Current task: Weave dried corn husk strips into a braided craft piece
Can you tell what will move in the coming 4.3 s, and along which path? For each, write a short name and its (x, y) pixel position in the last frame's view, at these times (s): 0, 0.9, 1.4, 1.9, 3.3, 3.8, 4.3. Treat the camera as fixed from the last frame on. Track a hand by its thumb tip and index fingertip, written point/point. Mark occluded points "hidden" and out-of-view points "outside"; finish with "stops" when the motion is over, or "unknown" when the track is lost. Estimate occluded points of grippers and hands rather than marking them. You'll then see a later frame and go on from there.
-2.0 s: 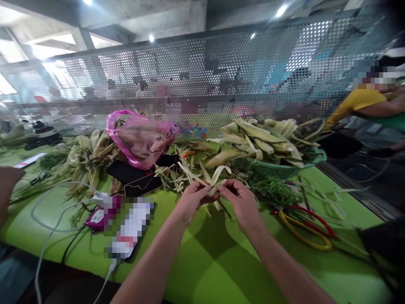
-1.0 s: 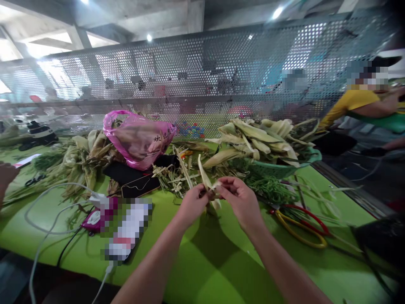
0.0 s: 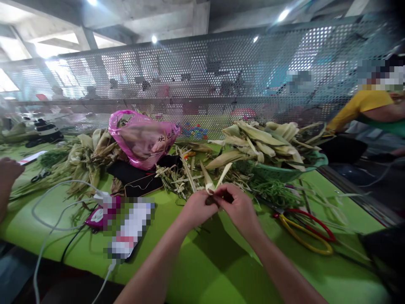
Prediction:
braided corn husk piece: (211, 189) (211, 192) (212, 193) (213, 193) (204, 189) (202, 190) (208, 193)
left hand: (213, 204)/(218, 205) (214, 201)/(214, 202) (211, 203)/(210, 200) (211, 204)/(210, 201) (202, 181)/(198, 183) (194, 176)/(192, 181) (210, 186)/(206, 190)
right hand: (215, 196)/(216, 195) (216, 196)/(215, 196) (221, 197)/(218, 199) (223, 198)/(220, 201) (204, 201)/(201, 201) (207, 208)/(208, 213) (214, 192)/(214, 195)

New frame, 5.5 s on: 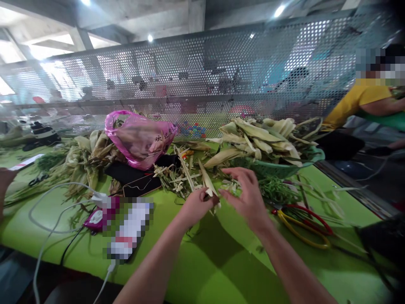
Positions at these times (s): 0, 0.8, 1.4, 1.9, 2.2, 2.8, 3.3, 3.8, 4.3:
left hand: (220, 199)/(218, 201) (210, 185)/(222, 196) (211, 184)/(215, 193) (207, 182)/(205, 192) (208, 181)/(206, 189) (215, 185)/(213, 196) (224, 198)/(225, 202) (227, 201)/(228, 205) (210, 184)/(213, 188)
right hand: (222, 187)/(225, 175) (225, 181)/(224, 183) (219, 184)/(218, 190) (215, 191)/(218, 197) (213, 190)/(215, 195) (221, 183)/(220, 186) (219, 188)/(219, 187) (226, 183)/(224, 183) (217, 188)/(218, 192)

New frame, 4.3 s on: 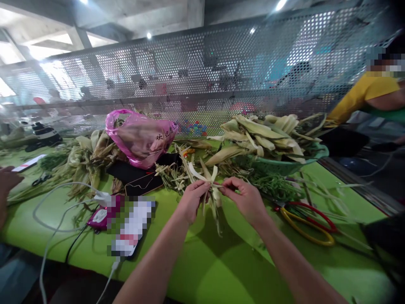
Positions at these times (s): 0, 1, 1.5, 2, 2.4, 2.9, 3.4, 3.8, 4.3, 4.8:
left hand: (212, 183)/(215, 186) (203, 178)/(203, 182) (205, 180)/(200, 179) (223, 193)/(216, 191) (226, 196)/(221, 194) (213, 185)/(210, 183) (208, 181)/(205, 184) (211, 180)/(213, 182) (214, 185)/(214, 187) (222, 189)/(222, 194)
right hand: (219, 187)/(220, 190) (209, 197)/(217, 206) (210, 196)/(219, 206) (219, 184)/(217, 186) (224, 182)/(226, 182) (218, 186)/(217, 190) (212, 193)/(215, 198) (214, 188)/(214, 189) (221, 184)/(220, 190) (223, 184)/(222, 188)

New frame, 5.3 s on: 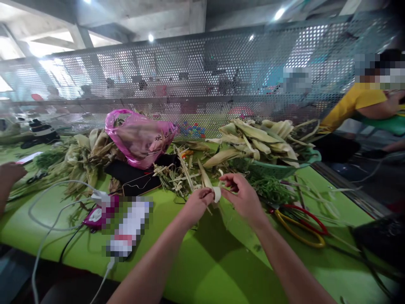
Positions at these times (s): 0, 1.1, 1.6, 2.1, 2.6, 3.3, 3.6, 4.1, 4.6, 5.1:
braided corn husk piece: (212, 191) (206, 187) (203, 186) (202, 184) (206, 188) (207, 186) (208, 190) (209, 189) stops
left hand: (217, 194)/(220, 199) (210, 186)/(209, 186) (204, 182)/(204, 183) (205, 184)/(206, 187) (212, 186)/(208, 188) (205, 187)/(203, 188) (209, 197)/(209, 196) (214, 194)/(213, 193) (213, 191)/(214, 193) (217, 190)/(215, 192)
right hand: (218, 188)/(219, 183) (216, 191)/(212, 188) (210, 199)/(202, 191) (207, 202)/(198, 198) (213, 190)/(211, 189) (214, 192)/(215, 188) (215, 194)/(209, 192) (218, 185)/(221, 185) (216, 187)/(218, 184) (217, 186)/(226, 183)

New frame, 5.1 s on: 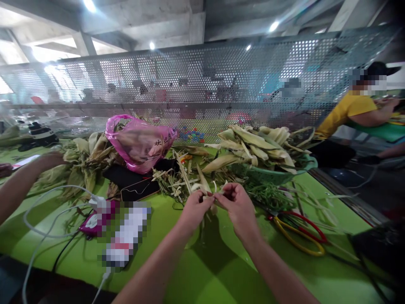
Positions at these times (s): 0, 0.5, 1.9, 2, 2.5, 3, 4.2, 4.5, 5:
braided corn husk piece: (208, 193) (204, 192) (207, 195) (207, 195) (206, 194) (206, 194) (200, 190) (204, 191) (207, 195)
left hand: (216, 197)/(214, 199) (216, 198)/(211, 202) (212, 204)/(211, 209) (212, 204)/(211, 209) (209, 209)/(205, 211) (212, 211)/(212, 210) (196, 183)/(195, 188) (202, 185)/(201, 190) (206, 188)/(203, 197)
right hand: (216, 192)/(225, 189) (211, 199)/(210, 196) (214, 200)/(212, 202) (215, 200)/(213, 201) (215, 203)/(208, 205) (215, 204)/(207, 197) (202, 210)/(204, 216) (211, 195)/(211, 189) (216, 194)/(216, 193)

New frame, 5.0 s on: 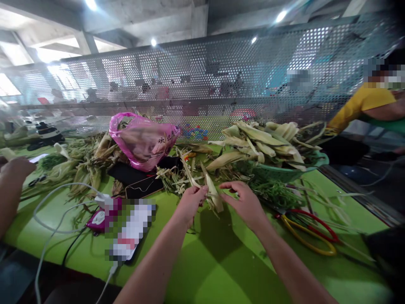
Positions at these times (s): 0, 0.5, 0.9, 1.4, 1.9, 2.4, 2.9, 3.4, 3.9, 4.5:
left hand: (211, 186)/(207, 195) (228, 203)/(222, 213) (225, 208)/(228, 215) (221, 195)/(226, 204) (209, 185)/(215, 191) (222, 194)/(223, 207) (221, 194)/(224, 205) (211, 187)/(215, 189) (209, 184)/(211, 188) (214, 187)/(212, 193)
right hand: (221, 192)/(221, 191) (226, 187)/(230, 193) (217, 195)/(217, 196) (227, 185)/(226, 183) (220, 192)/(222, 199) (221, 192)/(220, 192) (228, 186)/(228, 189) (213, 195)/(215, 202) (216, 197)/(219, 203) (218, 195)/(215, 194)

